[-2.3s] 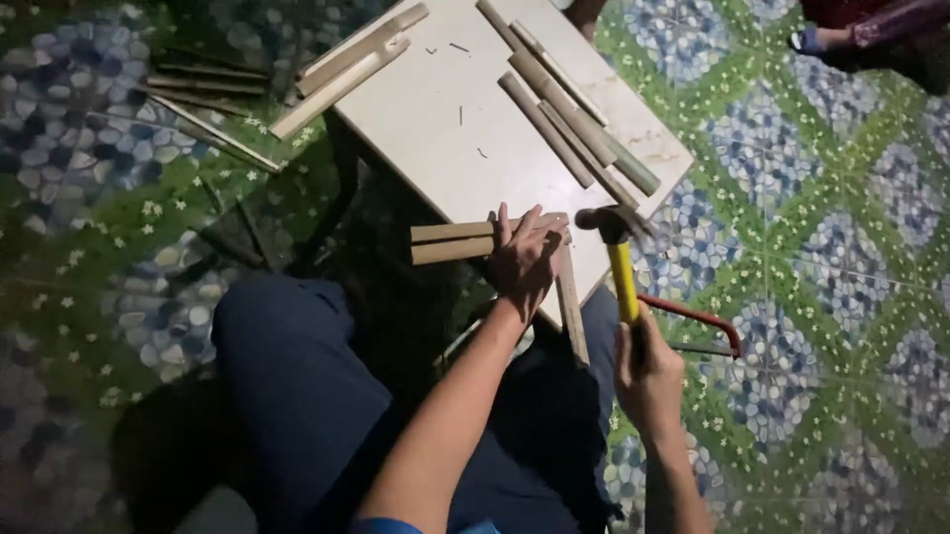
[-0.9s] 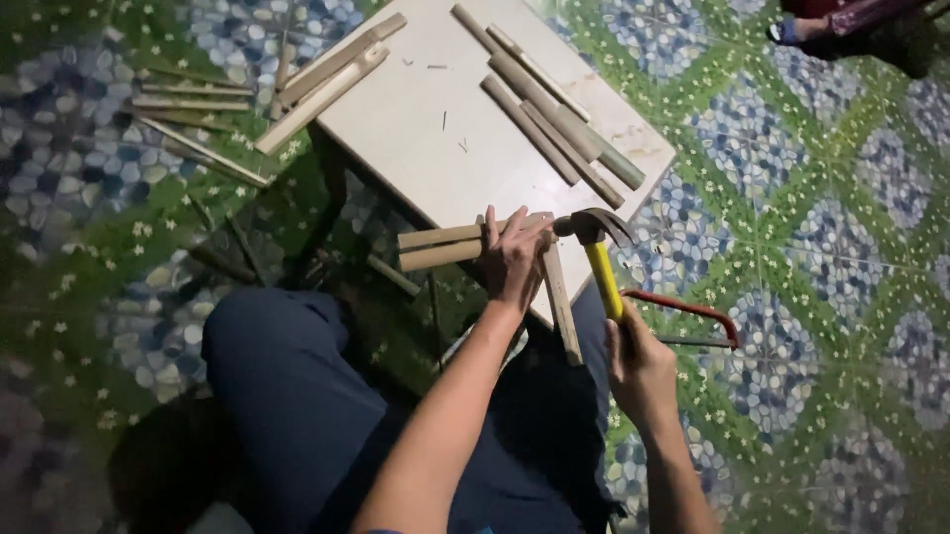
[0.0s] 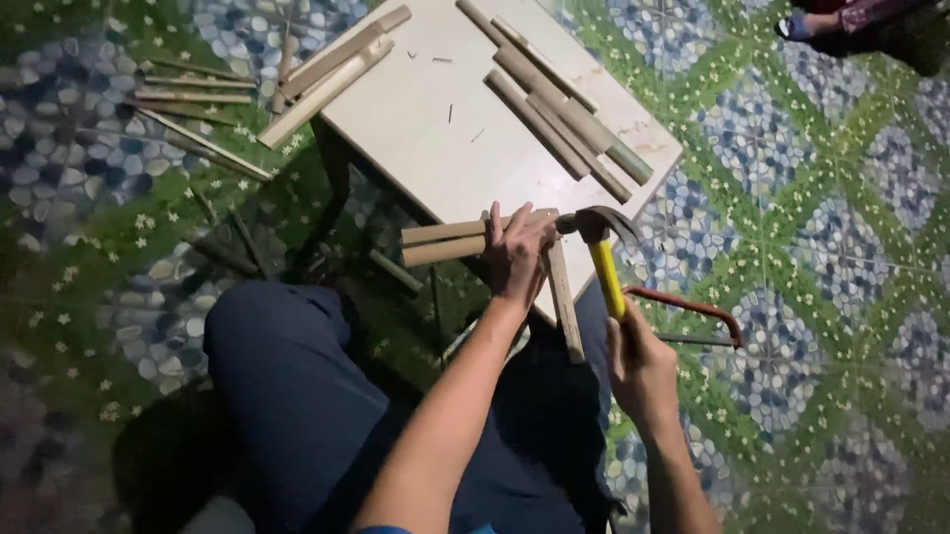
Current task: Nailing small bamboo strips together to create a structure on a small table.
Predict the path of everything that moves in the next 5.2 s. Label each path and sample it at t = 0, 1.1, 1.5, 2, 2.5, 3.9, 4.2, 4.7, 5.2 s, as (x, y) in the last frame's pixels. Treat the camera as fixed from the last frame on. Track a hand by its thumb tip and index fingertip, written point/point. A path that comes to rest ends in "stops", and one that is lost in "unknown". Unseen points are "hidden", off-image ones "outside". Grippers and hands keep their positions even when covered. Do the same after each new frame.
yellow-handled claw hammer: (606, 270) (614, 271) (603, 273) (607, 281) (608, 286) (626, 350) (626, 345) (618, 342) (628, 344)
L-shaped bamboo strip assembly: (509, 242) (510, 240) (509, 240) (508, 237) (511, 241) (523, 305) stops
left hand: (549, 232)/(550, 237) (551, 231)/(567, 238) (529, 255)/(559, 224) (547, 231)/(559, 228) (555, 227)/(563, 231) (546, 314)/(565, 283) (568, 301)/(577, 293) (539, 314)/(567, 285) (566, 293)/(568, 282)
right hand: (607, 325)/(616, 300) (614, 330)/(626, 298) (609, 330)/(620, 296) (582, 329)/(593, 333) (568, 338)/(582, 333) (624, 407)/(639, 378) (626, 402)/(643, 367) stops

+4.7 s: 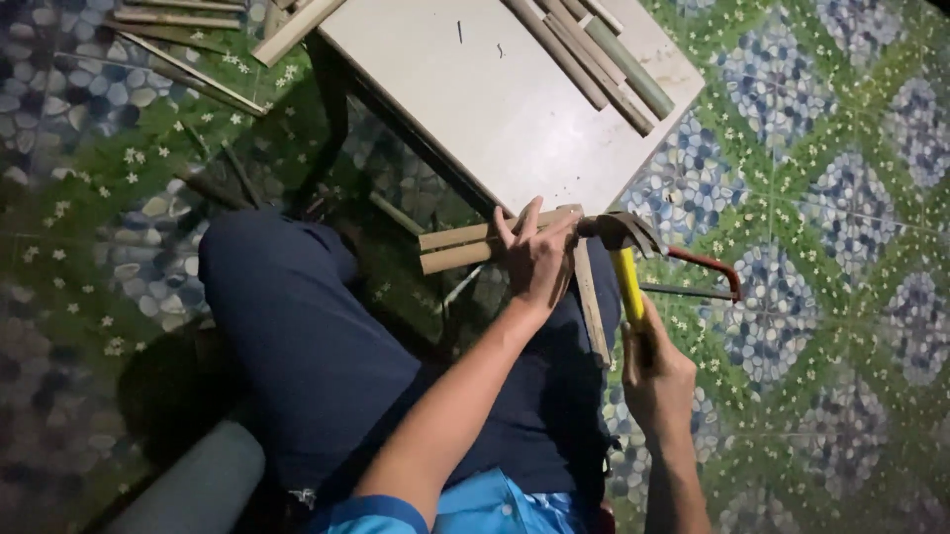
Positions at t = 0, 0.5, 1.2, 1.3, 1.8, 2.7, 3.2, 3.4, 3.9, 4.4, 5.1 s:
left hand: (548, 244)/(576, 219) (575, 226)/(577, 216) (549, 244)/(571, 212) (572, 229)/(575, 219) (554, 229)/(566, 222) (565, 230)/(579, 218) (569, 233)/(582, 223) (576, 229)/(591, 224) (579, 233)/(577, 219) (568, 232)/(572, 220) (566, 225)/(580, 216)
right hand: (627, 337)/(649, 296) (629, 337)/(655, 298) (627, 332)/(644, 291) (635, 333)/(653, 290) (626, 322)/(639, 291) (627, 327)/(645, 284) (627, 334)/(647, 290) (635, 329)/(648, 283) (624, 328)/(631, 284) (639, 332)/(659, 290) (629, 332)/(644, 288)

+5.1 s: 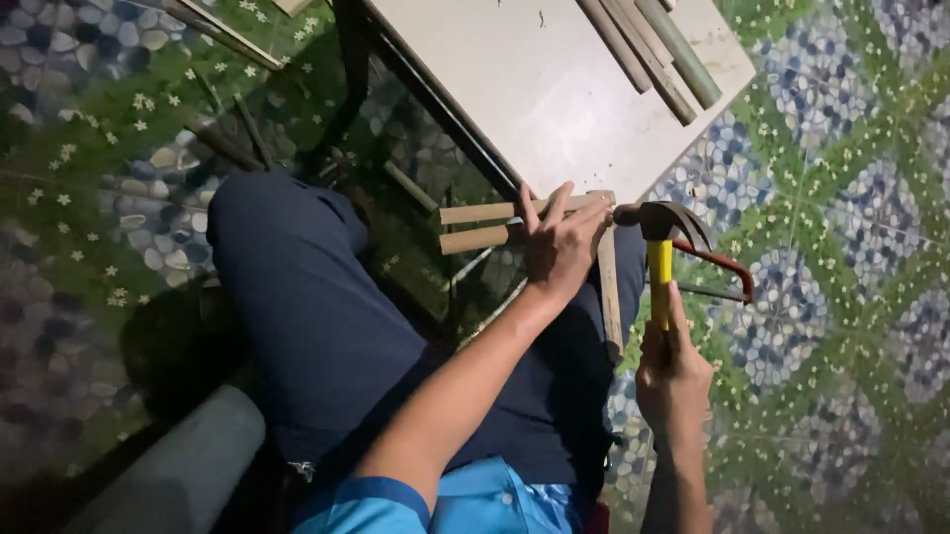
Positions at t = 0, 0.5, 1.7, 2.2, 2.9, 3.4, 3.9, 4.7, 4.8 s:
left hand: (596, 213)/(611, 205) (582, 215)/(604, 203) (607, 218)/(616, 208) (603, 216)/(613, 211) (598, 205)/(614, 204) (613, 215)/(618, 209) stops

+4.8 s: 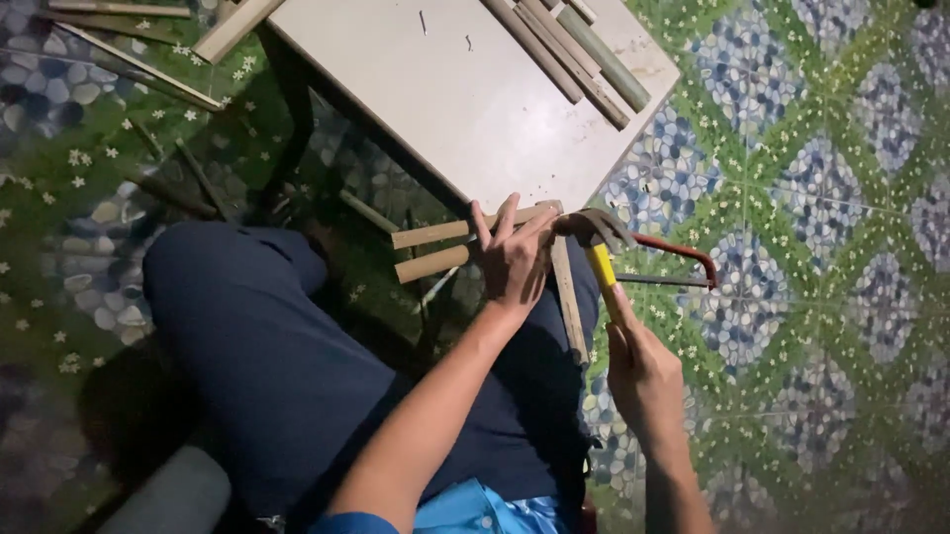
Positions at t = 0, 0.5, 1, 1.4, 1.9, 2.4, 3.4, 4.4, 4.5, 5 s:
left hand: (560, 227)/(564, 219) (559, 230)/(568, 224) (565, 229)/(568, 224) (558, 225)/(566, 222) (560, 229)/(566, 222) (558, 226)/(570, 220) (553, 228)/(567, 211) (544, 224)/(557, 219) (547, 226)/(555, 216) (537, 227)/(556, 215)

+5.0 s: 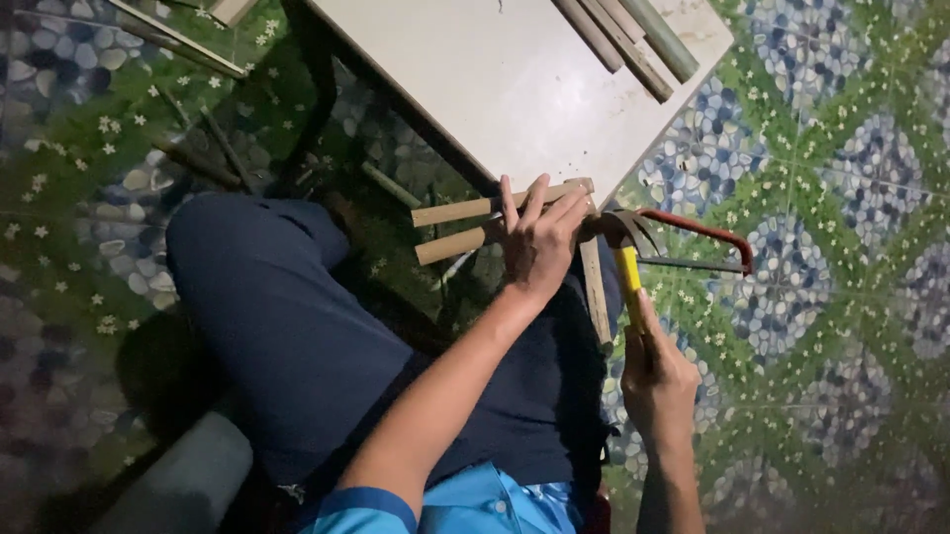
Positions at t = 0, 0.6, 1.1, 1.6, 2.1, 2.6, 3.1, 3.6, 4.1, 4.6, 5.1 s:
yellow-handled claw hammer: (631, 273) (628, 267) (628, 268) (627, 267) (630, 264) (624, 251) (625, 253) (635, 253) (613, 249) stops
left hand: (569, 210)/(590, 198) (576, 214)/(571, 184) (496, 233)/(483, 195) (482, 217)/(490, 195) (476, 204)/(484, 195) (483, 211)/(482, 186) (484, 216)/(478, 187) (479, 210)/(477, 186) (485, 210)/(479, 184) (468, 213)/(480, 185) (483, 199)/(478, 182)
right hand: (634, 337)/(645, 296) (631, 329)/(639, 287) (630, 331)/(641, 289) (630, 333)/(644, 288) (632, 335)/(653, 288) (630, 314)/(639, 275) (632, 316)/(640, 275) (634, 317)/(648, 279) (618, 307)/(618, 268) (622, 319)/(626, 278) (625, 311)/(619, 276)

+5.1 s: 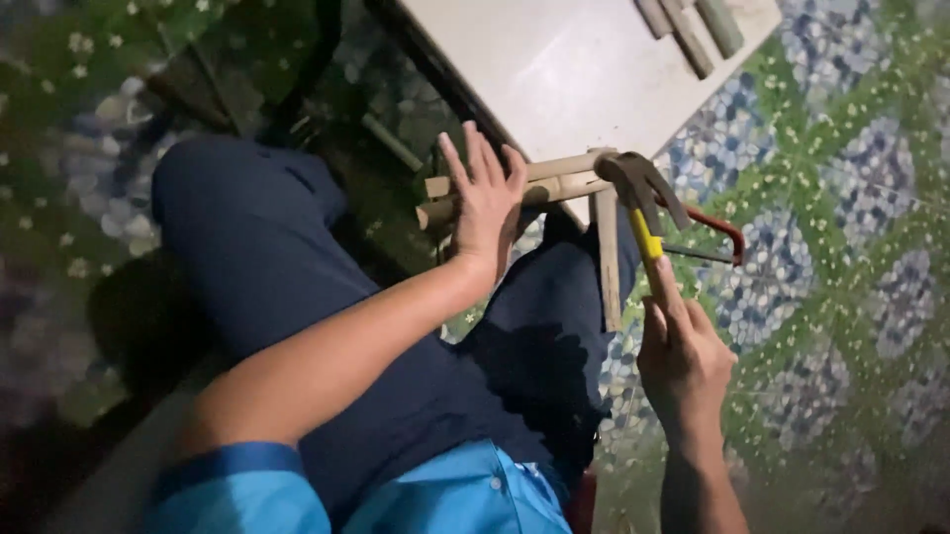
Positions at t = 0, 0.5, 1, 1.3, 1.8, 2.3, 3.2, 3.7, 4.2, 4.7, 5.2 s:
yellow-handled claw hammer: (649, 242) (673, 241) (673, 242) (681, 246) (678, 256) (661, 276) (673, 271) (669, 270) (663, 255) (665, 227) (656, 207)
L-shaped bamboo strip assembly: (549, 188) (556, 184) (561, 175) (561, 174) (567, 175) (562, 188) (557, 188) (557, 188) (550, 184) stops
left hand: (507, 168)/(503, 149) (517, 174)/(517, 145) (522, 178)/(521, 143) (520, 173)/(530, 133) (504, 172)/(532, 132) (489, 182)/(523, 143) (507, 181)/(512, 154) (518, 172)/(518, 146) (512, 168)/(513, 142) (514, 172)/(513, 141) (501, 178)/(512, 140)
right hand: (650, 302)/(651, 265) (666, 301)/(686, 261) (668, 301)/(691, 261) (669, 293)/(702, 256) (621, 295)/(649, 314) (612, 321)/(639, 341) (658, 315)/(648, 321) (664, 307)/(681, 277) (653, 302)/(673, 270) (652, 277)/(666, 254) (604, 261)/(635, 241)

